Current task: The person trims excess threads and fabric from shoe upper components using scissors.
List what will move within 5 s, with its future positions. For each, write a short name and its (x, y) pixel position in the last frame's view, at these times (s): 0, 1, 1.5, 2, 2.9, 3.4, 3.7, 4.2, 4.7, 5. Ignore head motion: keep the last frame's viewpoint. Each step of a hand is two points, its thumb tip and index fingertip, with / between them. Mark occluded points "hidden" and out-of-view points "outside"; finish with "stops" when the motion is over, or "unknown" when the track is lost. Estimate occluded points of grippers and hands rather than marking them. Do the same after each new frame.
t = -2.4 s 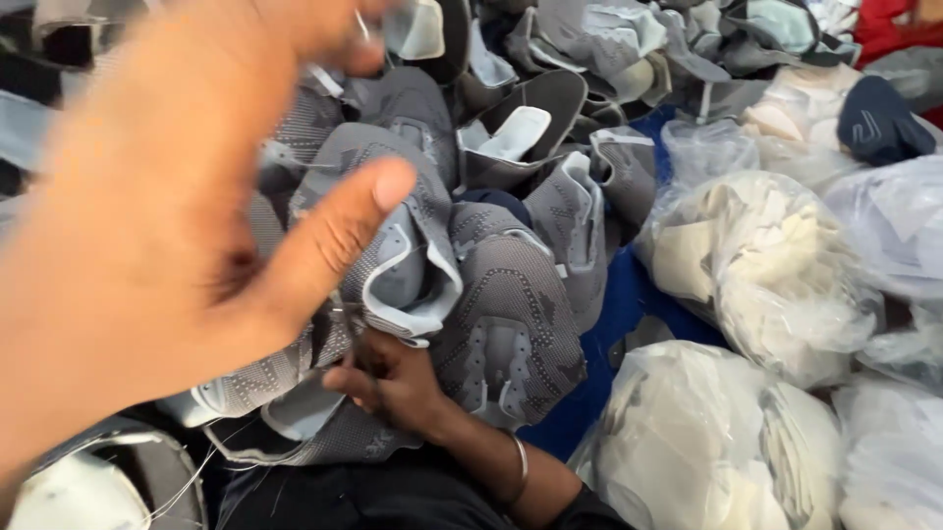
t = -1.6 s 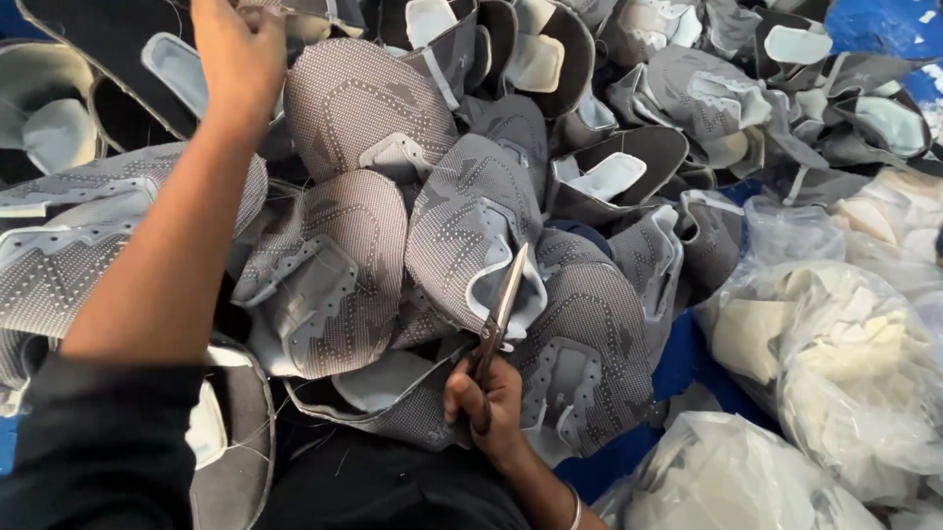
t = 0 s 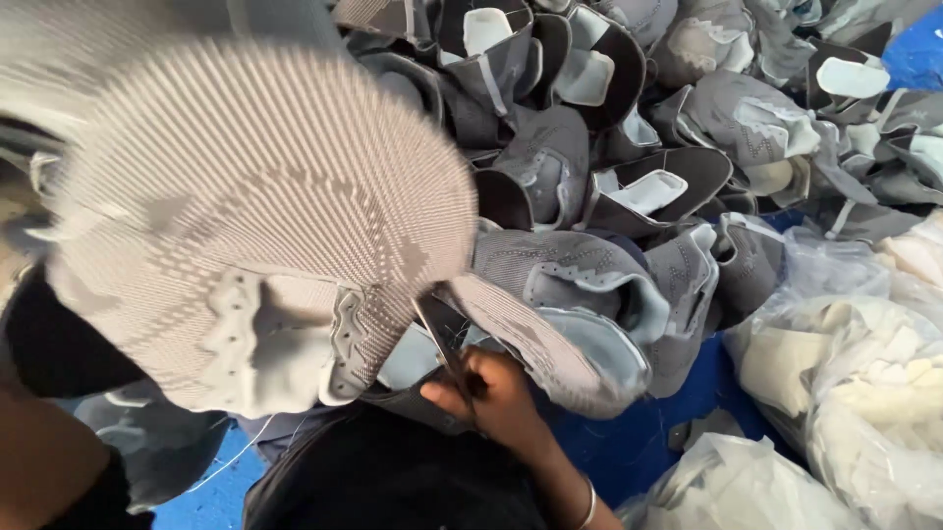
metal scissors: (442, 347) (484, 325) (485, 324) (512, 318) (806, 195) (917, 86) (832, 93) (568, 115) (520, 296) (469, 292)
gray knit shoe upper: (744, 121) (744, 121) (744, 121) (744, 121) (744, 121) (772, 85) (653, 126) (405, 213) (395, 272) (387, 262)
gray knit shoe upper: hidden (280, 205) (44, 297) (217, 300) (206, 322) stops
right hand: (428, 392)/(452, 389) (477, 369)/(494, 385) (501, 390)/(508, 390) (525, 380)/(527, 387) (732, 205)/(757, 228) (894, 48)/(894, 64) unknown

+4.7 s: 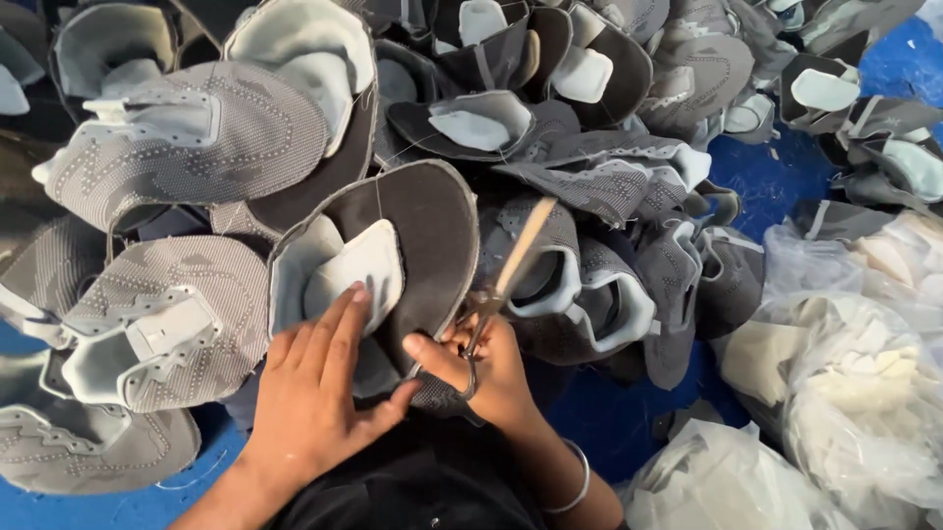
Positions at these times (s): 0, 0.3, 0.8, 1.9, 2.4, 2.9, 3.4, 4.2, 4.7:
metal scissors: (498, 294) (447, 291) (434, 308) (492, 333) (531, 277) (538, 301) (556, 278) (612, 281) (581, 299)
gray knit shoe upper: (371, 272) (363, 263) (214, 276) (300, 222) (383, 245) (401, 290) (378, 306) (436, 264) (431, 274)
left hand: (413, 386)/(355, 293) (425, 378)/(370, 273) (196, 349)/(213, 324) (304, 332)/(324, 305) (381, 353)/(408, 357) (300, 295)/(264, 246) (305, 367)/(299, 346) (417, 307)/(395, 252) (371, 285)/(381, 258)
right hand: (419, 344)/(439, 337) (401, 355)/(412, 341) (467, 353)/(433, 393) (489, 342)/(439, 327) (468, 310)/(476, 303) (513, 342)/(475, 319) (482, 326)/(495, 312) (503, 298)/(530, 279) (551, 345)/(539, 349)

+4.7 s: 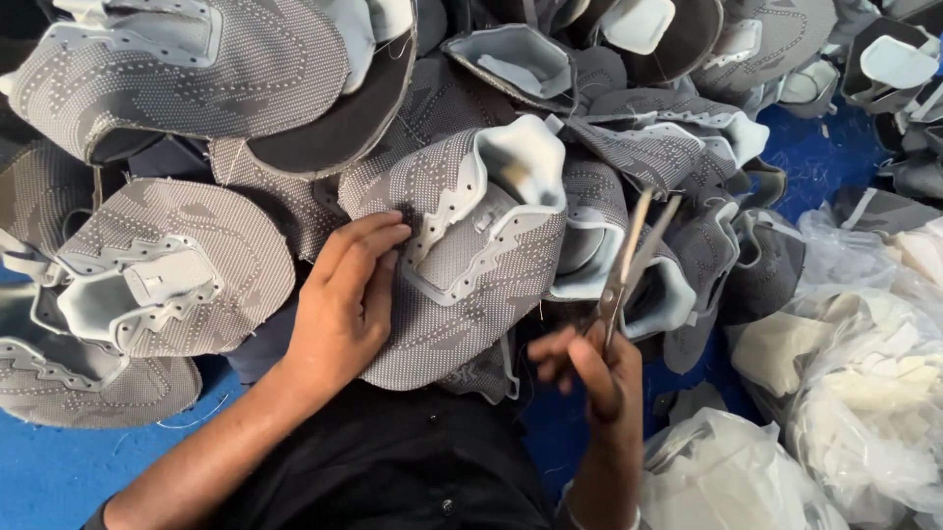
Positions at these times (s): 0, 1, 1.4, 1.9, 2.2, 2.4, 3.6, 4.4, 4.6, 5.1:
metal scissors: (616, 294) (577, 321) (613, 296) (610, 306) (557, 298) (558, 305) (567, 334) (565, 338) (570, 334) (560, 348)
gray knit shoe upper: (457, 253) (488, 224) (483, 246) (470, 250) (431, 234) (434, 229) (413, 199) (417, 212) (416, 215) (439, 218)
left hand: (391, 261)/(405, 233) (457, 197)/(423, 113) (454, 227)/(415, 156) (425, 286)/(374, 225) (363, 270)/(372, 225) (348, 262)/(363, 208) (336, 216)/(339, 149) (348, 223)/(348, 168) (348, 226)/(354, 171) (386, 276)/(391, 188)
right hand: (578, 342)/(562, 341) (547, 376)/(526, 381) (505, 327)/(520, 311) (508, 338)/(520, 316) (509, 352)/(516, 342) (504, 348)/(530, 333) (538, 391)/(564, 375) (550, 410)/(588, 383) (558, 399)/(595, 388) (550, 409)/(597, 396)

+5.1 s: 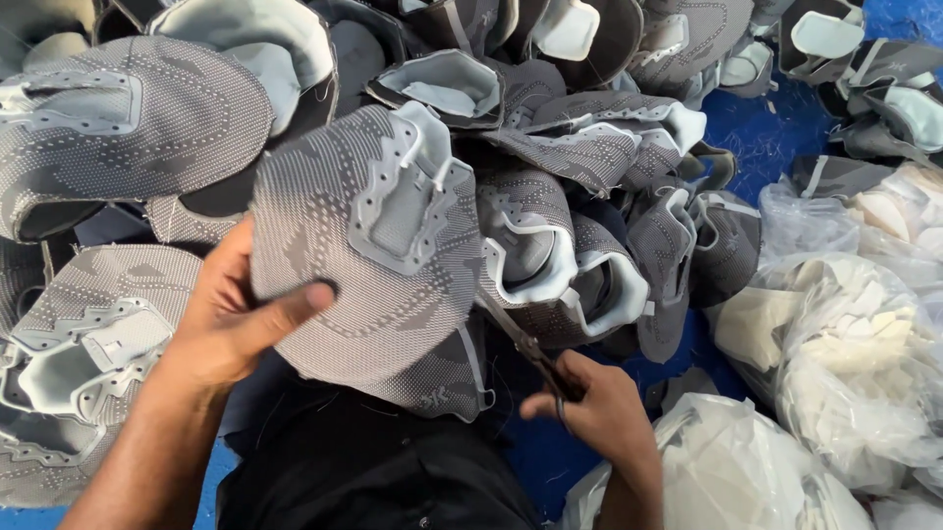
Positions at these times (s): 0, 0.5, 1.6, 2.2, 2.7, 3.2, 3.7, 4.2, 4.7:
metal scissors: (528, 347) (526, 307) (478, 352) (465, 353) (455, 354) (452, 349) (450, 341) (451, 339) (449, 347)
gray knit shoe upper: (371, 238) (373, 231) (420, 243) (417, 241) (414, 248) (418, 244) stops
left hand: (324, 301)/(319, 216) (345, 366)/(390, 298) (393, 272)/(403, 261) (391, 263)/(392, 254) (355, 254)/(363, 231) (373, 260)/(378, 252) (367, 268)/(382, 262) (370, 259)/(373, 256) (370, 258)/(370, 248)
right hand: (523, 410)/(569, 390) (506, 364)/(526, 371) (546, 386)/(508, 432) (546, 369)/(501, 433) (533, 372)/(492, 432) (533, 360)/(495, 427) (527, 366)/(489, 419) (524, 353)/(493, 420) (528, 365)/(496, 427)

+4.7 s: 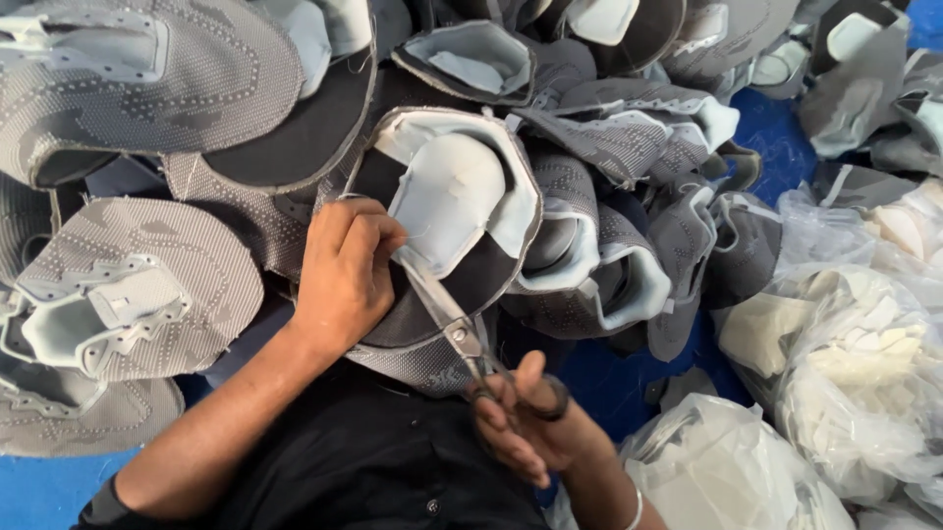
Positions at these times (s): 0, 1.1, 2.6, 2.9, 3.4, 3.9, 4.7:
metal scissors: (463, 337) (456, 331) (513, 326) (509, 312) (496, 302) (493, 302) (483, 298)
gray knit shoe upper: (439, 225) (433, 226) (440, 240) (437, 240) (437, 240) (435, 244) (438, 250)
left hand: (389, 241)/(391, 231) (385, 236)/(389, 229) (468, 220)/(476, 201) (447, 190)/(446, 188) (451, 195)/(444, 190) (444, 191)/(432, 187) (432, 215)/(439, 209)
right hand: (542, 361)/(505, 421) (531, 349)/(487, 417) (524, 385)/(502, 394) (535, 382)/(501, 391) (550, 357)/(501, 386) (538, 365)/(494, 377) (525, 357)/(490, 375)

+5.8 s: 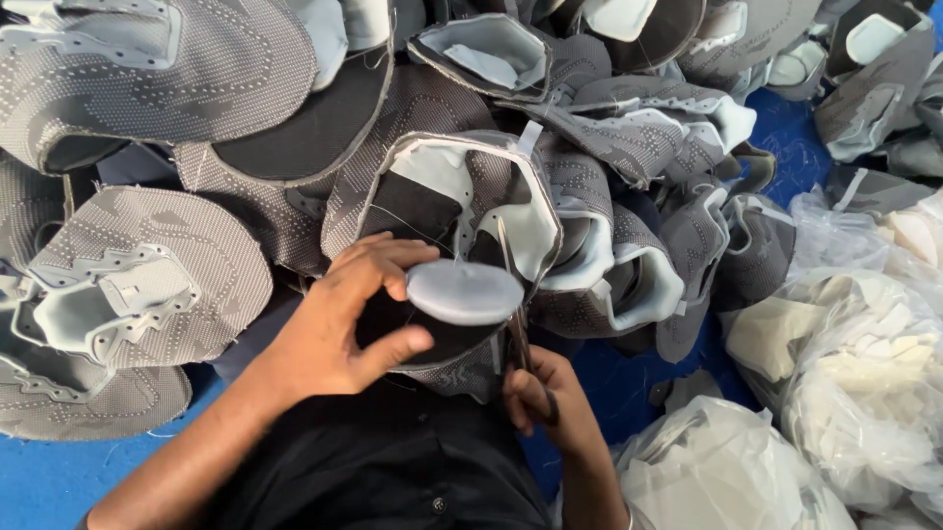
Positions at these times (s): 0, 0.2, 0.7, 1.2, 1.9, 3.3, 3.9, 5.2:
metal scissors: (517, 317) (516, 326) (517, 327) (495, 343) (500, 340) (499, 324) (542, 316) (527, 315)
gray knit shoe upper: (454, 247) (451, 249) (446, 215) (450, 216) (449, 215) (449, 218) (452, 214) (398, 138)
left hand: (418, 334)/(395, 300) (431, 336)/(375, 322) (440, 279)/(441, 224) (466, 280)/(456, 246) (445, 249)/(449, 242) (434, 238)/(450, 228) (413, 352)/(394, 229) (296, 150)/(303, 117)
right hand: (518, 377)/(510, 389) (516, 377)/(511, 390) (527, 384)/(518, 405) (526, 390)/(510, 418) (564, 386)/(514, 412) (565, 363)/(520, 410) (567, 379)/(513, 387) (545, 360)/(506, 383)

